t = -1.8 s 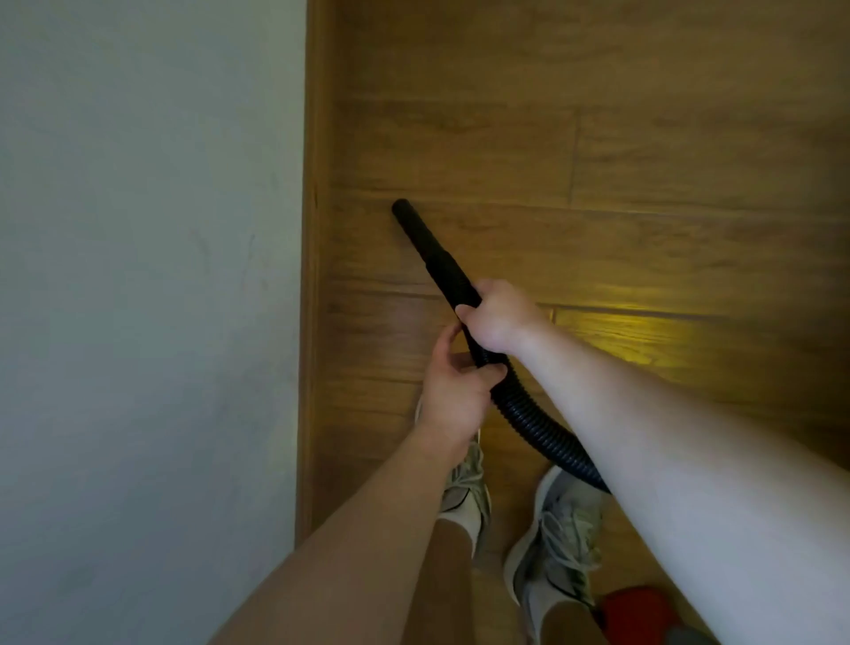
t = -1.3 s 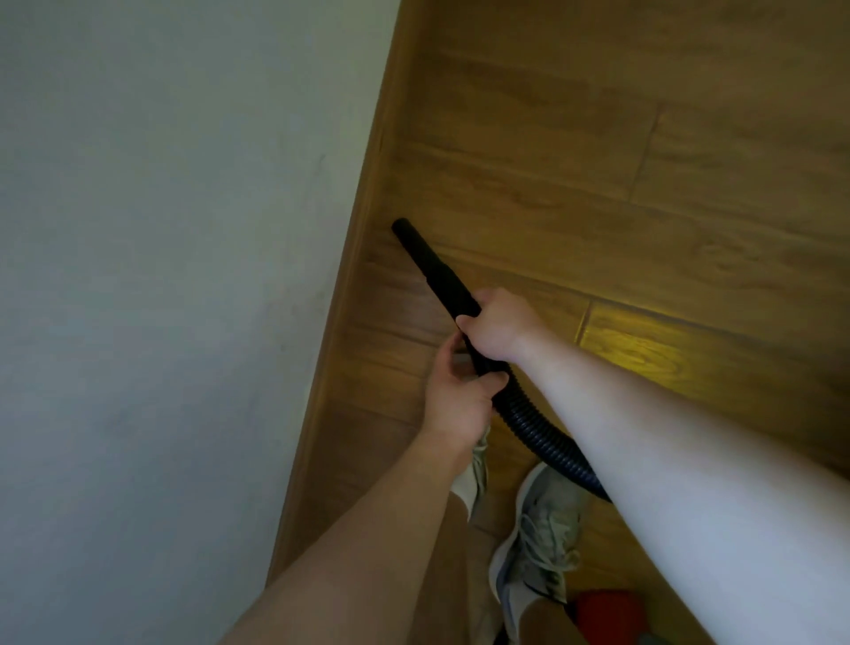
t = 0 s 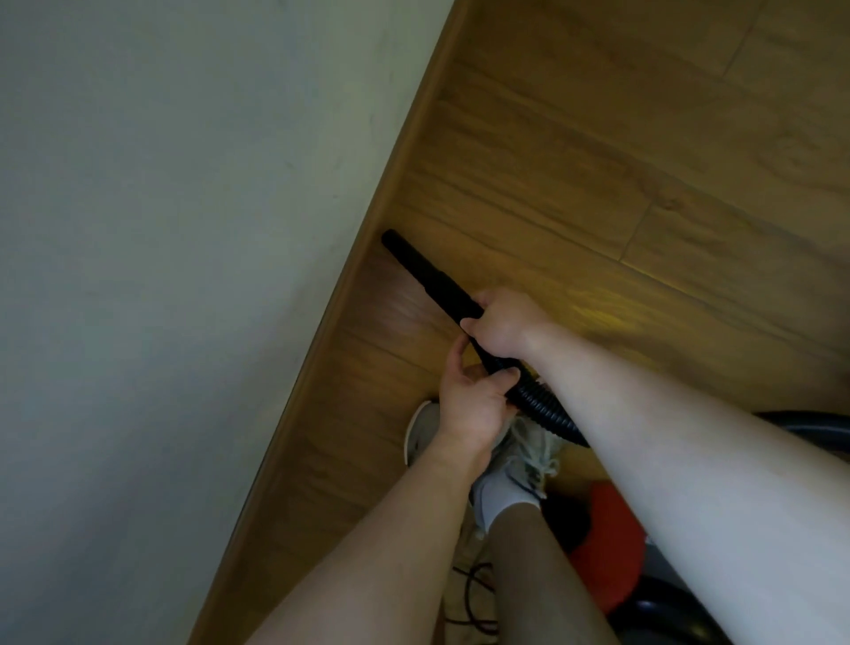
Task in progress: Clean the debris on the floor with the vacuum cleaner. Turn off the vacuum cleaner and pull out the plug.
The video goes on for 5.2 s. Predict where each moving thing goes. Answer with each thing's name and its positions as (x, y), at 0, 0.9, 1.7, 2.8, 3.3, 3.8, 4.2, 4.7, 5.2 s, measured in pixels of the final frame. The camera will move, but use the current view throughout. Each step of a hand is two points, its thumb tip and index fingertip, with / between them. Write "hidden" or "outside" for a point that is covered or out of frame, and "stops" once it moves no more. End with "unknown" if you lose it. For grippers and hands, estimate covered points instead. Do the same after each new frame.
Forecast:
black vacuum hose with nozzle: (529, 396) (473, 511) (440, 576) outside outside outside outside outside outside
left hand: (517, 373)/(480, 329) (462, 500)/(426, 447) (422, 575)/(383, 524) outside outside outside outside outside outside
right hand: (463, 315)/(470, 296) (413, 436)/(421, 425) (370, 513)/(380, 476) outside/(335, 598) outside/(329, 613) outside/(362, 619) outside outside outside/(547, 635)

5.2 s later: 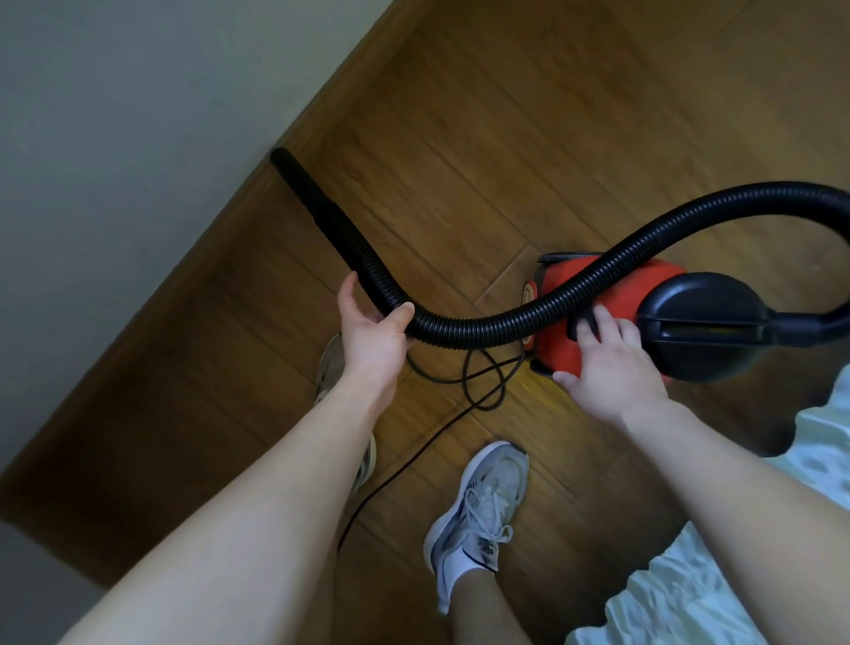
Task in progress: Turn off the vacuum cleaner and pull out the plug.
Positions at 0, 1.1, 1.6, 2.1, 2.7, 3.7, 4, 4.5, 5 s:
black vacuum hose with nozzle: (452, 332) (486, 329) (491, 330) (508, 323) (529, 270) (786, 92) stops
left hand: (413, 311)/(361, 270) (426, 313)/(371, 278) (425, 311)/(369, 274) (429, 308)/(372, 267) (425, 283)/(366, 260) (439, 269)/(378, 256) (447, 256)/(383, 233) (513, 174)/(442, 115) unknown
right hand: (552, 364)/(583, 310) (562, 368)/(587, 312) (562, 366)/(592, 311) (565, 365)/(600, 314) (559, 355)/(599, 310) (553, 341)/(596, 299) (576, 336)/(621, 295) (736, 287)/(779, 238) unknown

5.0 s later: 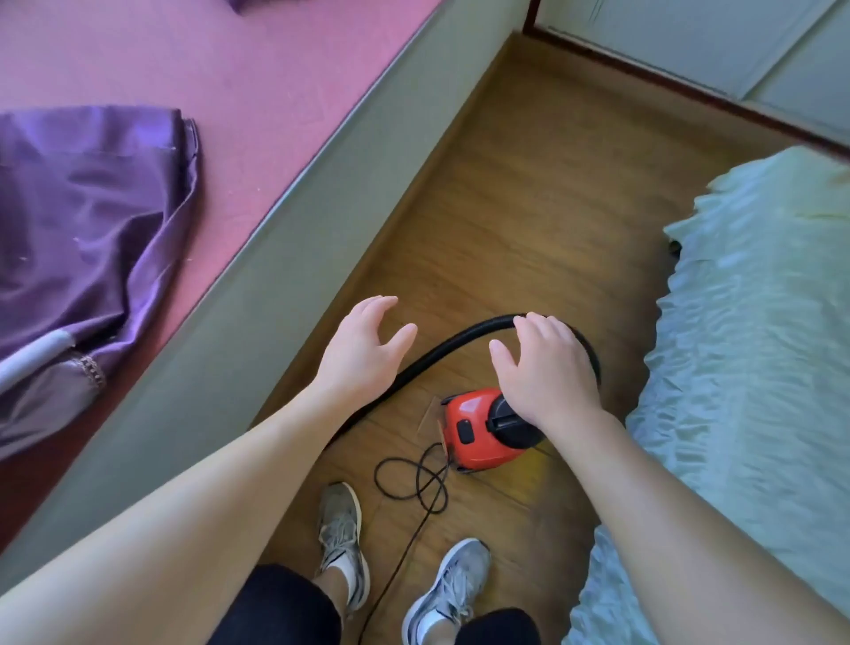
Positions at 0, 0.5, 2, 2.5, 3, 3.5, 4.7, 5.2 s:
left hand: (411, 320)/(394, 292) (564, 110)/(537, 57) unknown
right hand: (498, 339)/(519, 322) (796, 180)/(808, 142) unknown

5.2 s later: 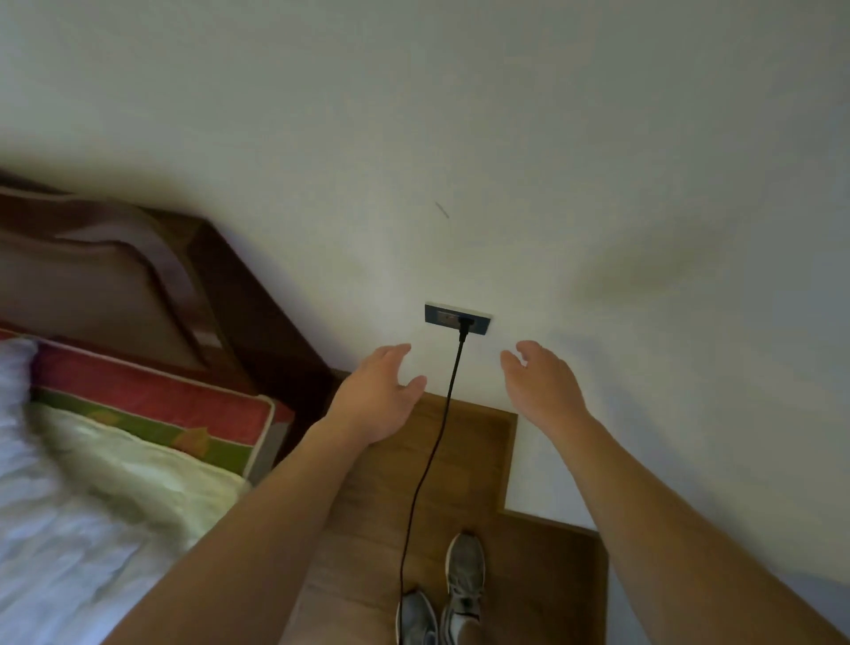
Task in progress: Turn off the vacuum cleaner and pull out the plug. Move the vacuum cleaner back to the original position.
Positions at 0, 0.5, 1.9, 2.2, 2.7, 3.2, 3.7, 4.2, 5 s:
black power cord with plug: (464, 327) (464, 327) (460, 327) (450, 357) (424, 368) (338, 354) (72, 377) outside hidden
left hand: (424, 374)/(408, 337) (452, 393)/(442, 372) (445, 402)/(453, 402) (438, 436)/(445, 440) (414, 455)/(420, 452) (354, 451)/(358, 451) (182, 490)/(178, 491) outside unknown
right hand: (506, 348)/(518, 339) (474, 336)/(478, 341) (466, 326)/(458, 331) (453, 358)/(446, 360) (431, 366)/(422, 367) (347, 358)/(340, 351) (110, 379)/(95, 380) outside unknown

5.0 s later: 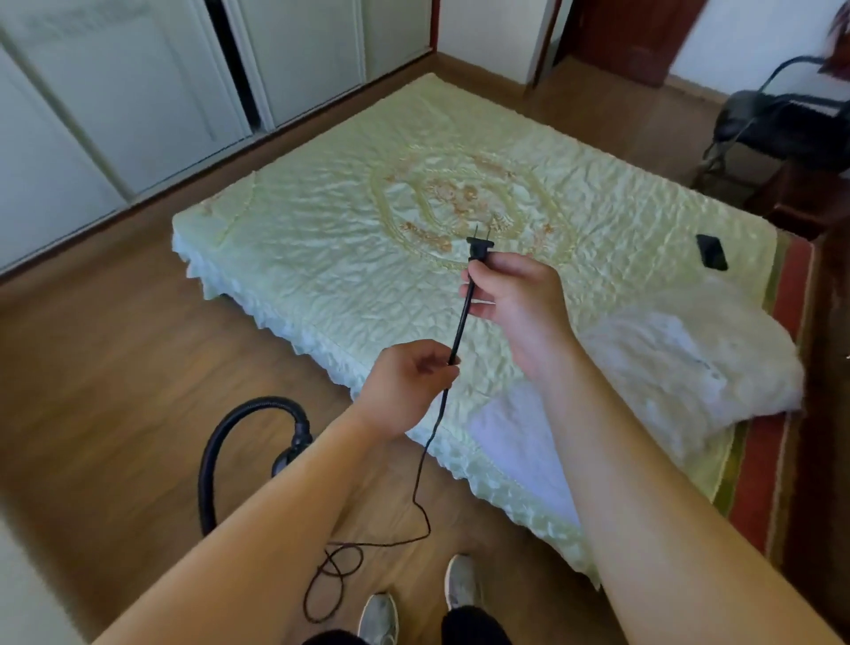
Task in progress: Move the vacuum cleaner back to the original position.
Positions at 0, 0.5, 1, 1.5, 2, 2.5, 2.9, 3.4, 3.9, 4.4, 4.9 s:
red and black vacuum cleaner: (288, 461) (288, 461) (288, 461) (288, 461) (288, 461) (288, 461) (288, 461) (288, 461) (288, 461) (276, 487) (273, 487)
black power cord with plug: (478, 249) (284, 226) (112, 312) (93, 355) (201, 394) (243, 426) (267, 450) (289, 455) stops
left hand: (451, 371)/(455, 369) (339, 339)/(342, 335) (193, 403)/(196, 398) (169, 417)/(169, 412) (221, 458)/(223, 456) (251, 488)/(251, 483) (273, 507)/(270, 506) (288, 510)/(285, 511) (288, 509)/(286, 511) (287, 506)/(283, 507) (239, 504)/(208, 499)
right hand: (469, 270)/(464, 271) (290, 243)/(281, 240) (126, 338)/(114, 323) (107, 370)/(99, 362) (204, 411)/(204, 401) (242, 443)/(243, 431) (265, 470)/(266, 456) (284, 476)/(287, 461) (285, 475)/(289, 457) (288, 474)/(289, 468) (289, 472)/(285, 467)

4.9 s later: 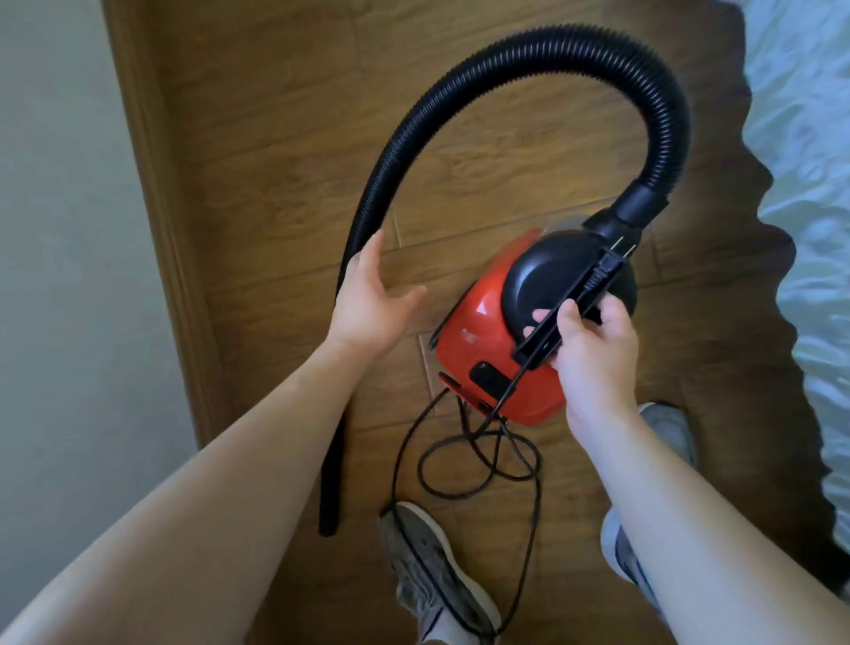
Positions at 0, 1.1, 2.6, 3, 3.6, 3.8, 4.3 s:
left hand: (426, 283)/(375, 225) (380, 245)/(356, 203) unknown

